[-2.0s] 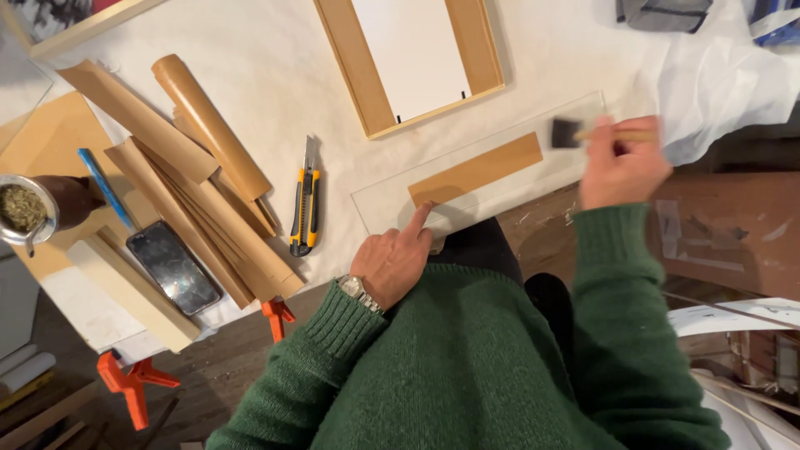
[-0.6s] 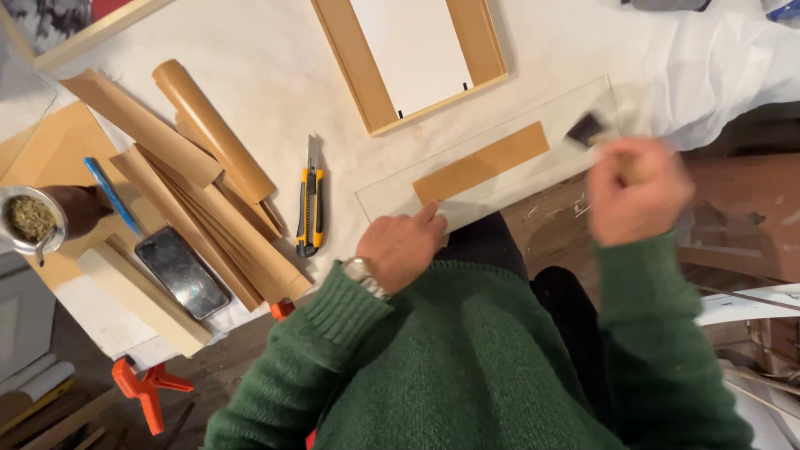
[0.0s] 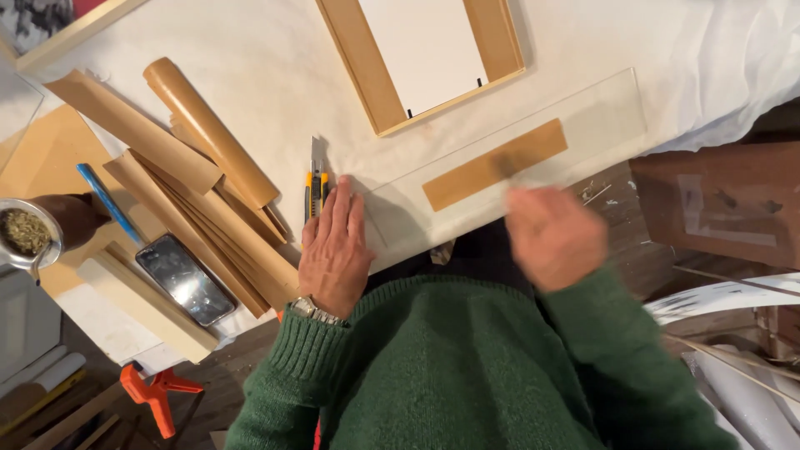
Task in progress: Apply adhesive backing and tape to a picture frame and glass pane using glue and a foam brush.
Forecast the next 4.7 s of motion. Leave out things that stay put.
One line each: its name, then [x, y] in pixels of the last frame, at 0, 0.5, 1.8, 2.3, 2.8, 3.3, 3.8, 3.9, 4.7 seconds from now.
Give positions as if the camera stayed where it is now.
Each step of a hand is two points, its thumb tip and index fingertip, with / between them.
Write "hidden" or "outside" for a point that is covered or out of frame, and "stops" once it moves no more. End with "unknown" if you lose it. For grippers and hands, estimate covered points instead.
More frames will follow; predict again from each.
foam brush with wooden handle: [515, 181] [488, 173] [472, 198] outside outside outside outside outside hidden
short brown paper tape strip: [495, 165] [495, 165] [495, 165] [495, 165] [495, 165] [495, 165] [535, 172] [496, 174] [484, 173]
left hand: [367, 254]/[356, 195] [351, 235]/[348, 192] [351, 241]/[342, 188] [371, 262]/[351, 200] [644, 191]/[607, 200] [685, 185]/[667, 193] [533, 197]/[530, 185] [471, 228]/[455, 230] [437, 262]/[417, 245]
right hand: [516, 205]/[516, 194] [492, 194]/[487, 189] [471, 214]/[459, 207] [795, 154]/outside outside outside [622, 146]/[598, 142] [607, 151]/[584, 144] [555, 155]/[544, 141]

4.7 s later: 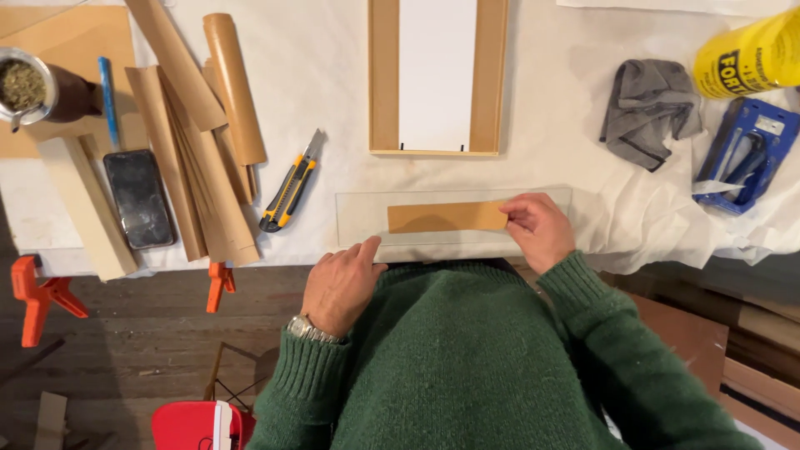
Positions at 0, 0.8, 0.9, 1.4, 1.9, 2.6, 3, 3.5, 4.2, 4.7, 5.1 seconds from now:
short brown paper tape strip: [450, 216] [441, 148] [444, 142] [443, 137] [443, 139] [441, 137] [445, 137] [443, 135] [445, 131] [440, 133] [457, 134]
grey cloth: [648, 110] [648, 110] [648, 110] [648, 110] [648, 110] [648, 110] [648, 110] [648, 110] [648, 110] [648, 110] [666, 104]
left hand: [383, 267]/[373, 246] [369, 170]/[359, 157] [358, 150]/[348, 134] [369, 146]/[365, 129] [372, 138]/[372, 121] [371, 143]/[371, 124] [378, 146]/[375, 122] [378, 145]/[375, 121] [372, 147]/[370, 118] [371, 144]/[370, 116] [384, 151]/[376, 134]
right hand: [509, 224]/[505, 209] [511, 146]/[512, 140] [511, 149]/[513, 147] [509, 144]/[512, 140] [505, 146]/[509, 142] [501, 146]/[508, 140] [499, 150]/[511, 140] [498, 149]/[511, 139] [369, 200]/[393, 133] [560, 187]/[619, 134] [678, 112]/[728, 59]

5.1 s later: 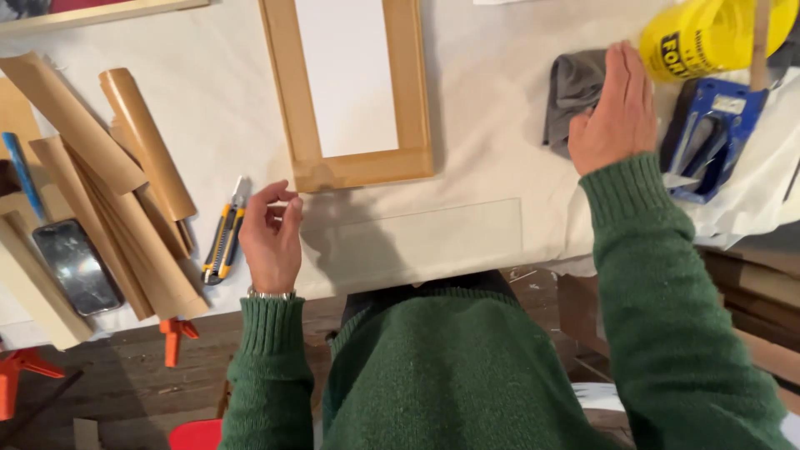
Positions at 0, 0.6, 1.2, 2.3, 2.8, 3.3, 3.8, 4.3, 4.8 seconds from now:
short brown paper tape strip: [364, 169] [364, 169] [364, 169] [366, 169] [380, 157] [360, 161] [373, 154] [366, 149] [356, 164]
grey cloth: [581, 98] [574, 149] [502, 215] [431, 169] [337, 186] [422, 152] [328, 178] [294, 139] [404, 159]
left hand: [296, 202]/[285, 185] [376, 220]/[365, 201] [501, 271]/[495, 206] [291, 117]/[299, 135] [292, 111]/[294, 136] stops
right hand: [588, 109]/[623, 51] [557, 183]/[577, 160] [525, 231]/[525, 205] [418, 179]/[426, 158] [354, 191]/[364, 174] [398, 166]/[404, 153] [322, 191]/[328, 168] [297, 158]/[301, 129] [390, 177]/[389, 154]

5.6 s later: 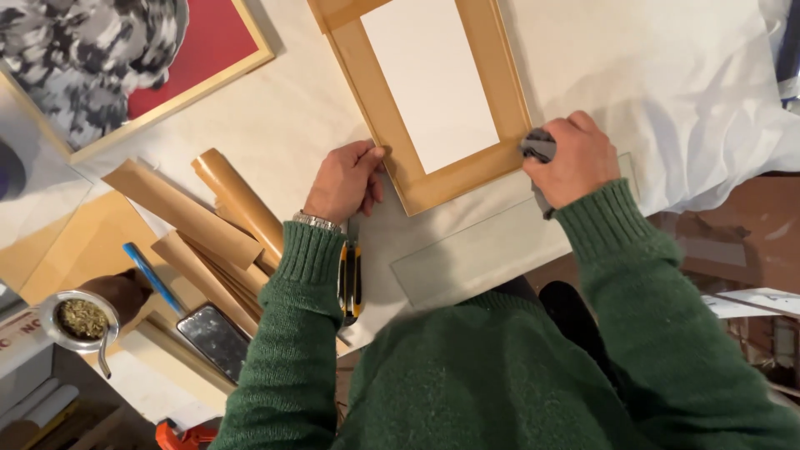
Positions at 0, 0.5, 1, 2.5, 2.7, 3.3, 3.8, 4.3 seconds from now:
short brown paper tape strip: [465, 176] [463, 180] [477, 166] [497, 195] [501, 192] [536, 177] [545, 175] [545, 175]
wooden frame with orange artwork and taped back: [430, 82] [429, 90] [434, 85] [450, 105] [456, 97] [493, 85] [505, 89] [497, 84]
grey cloth: [539, 146] [493, 177] [423, 211] [732, 138] stops
small wooden block: hidden hidden hidden outside outside outside outside [346, 168]
left hand: [380, 148]/[384, 172] [379, 151]/[382, 173] [383, 148]/[387, 170] [374, 200]/[359, 174] [353, 198]/[357, 167] [439, 147]/[397, 134] outside [396, 200]/[358, 173]
right hand: [531, 151]/[546, 132] [487, 186]/[491, 169] [423, 229]/[427, 200] [561, 98]/[536, 51] [596, 68]/[546, 39] [584, 77]/[581, 30] [630, 58]/[608, 30] [618, 51]/[588, 23]

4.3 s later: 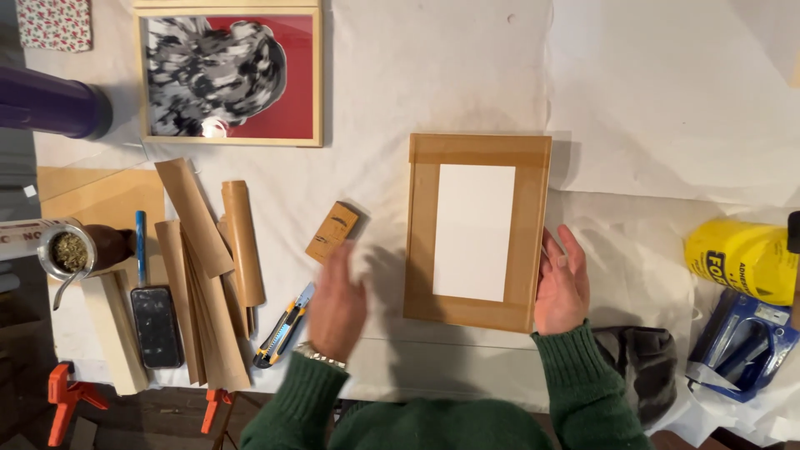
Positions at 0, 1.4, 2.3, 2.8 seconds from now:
wooden frame with orange artwork and taped back: [476, 233] [500, 219] outside outside
left hand: [358, 274]/[341, 239] [406, 261]/[401, 201] [297, 250]/[298, 227] [334, 272]/[331, 249]
right hand: [563, 258]/[561, 227] [684, 312]/[570, 244] [466, 3]/outside outside

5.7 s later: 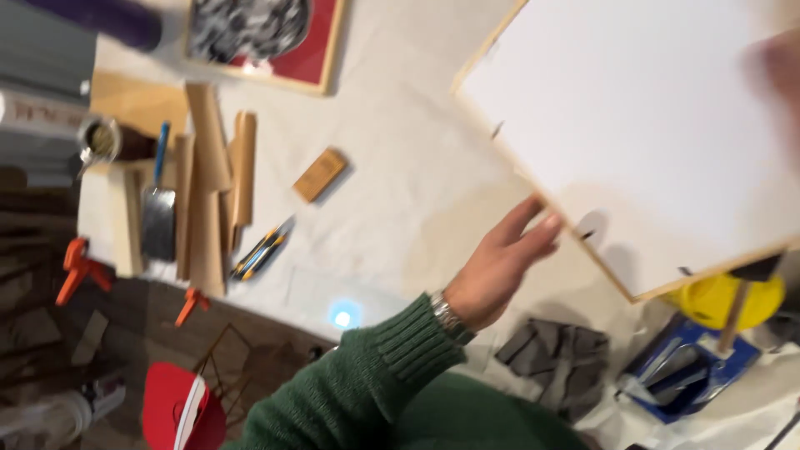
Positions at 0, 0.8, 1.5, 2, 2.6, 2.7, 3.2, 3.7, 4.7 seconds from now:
wooden frame with white back and black tabs: [650, 131] [431, 232] stops
long brown paper tape strip: hidden [197, 251] [197, 251] [197, 256] [258, 282] [294, 288] [376, 327] [372, 327] [393, 327]
left hand: [550, 221]/[544, 198] [422, 313]/[439, 310] [270, 388]/[287, 377] [205, 365]/[224, 356] [206, 285]/[202, 242] [234, 286]/[249, 267] [307, 293]/[308, 290] [303, 286]/[300, 278] [340, 317]/[332, 304]
right hand: [654, 96]/[673, 38] [410, 224]/[407, 199] [236, 332]/[217, 290] [223, 324]/[219, 314] [349, 288]/[343, 284] [398, 308]/[393, 304] [459, 370]/[460, 364] [600, 426]/[606, 436] [776, 331]/outside

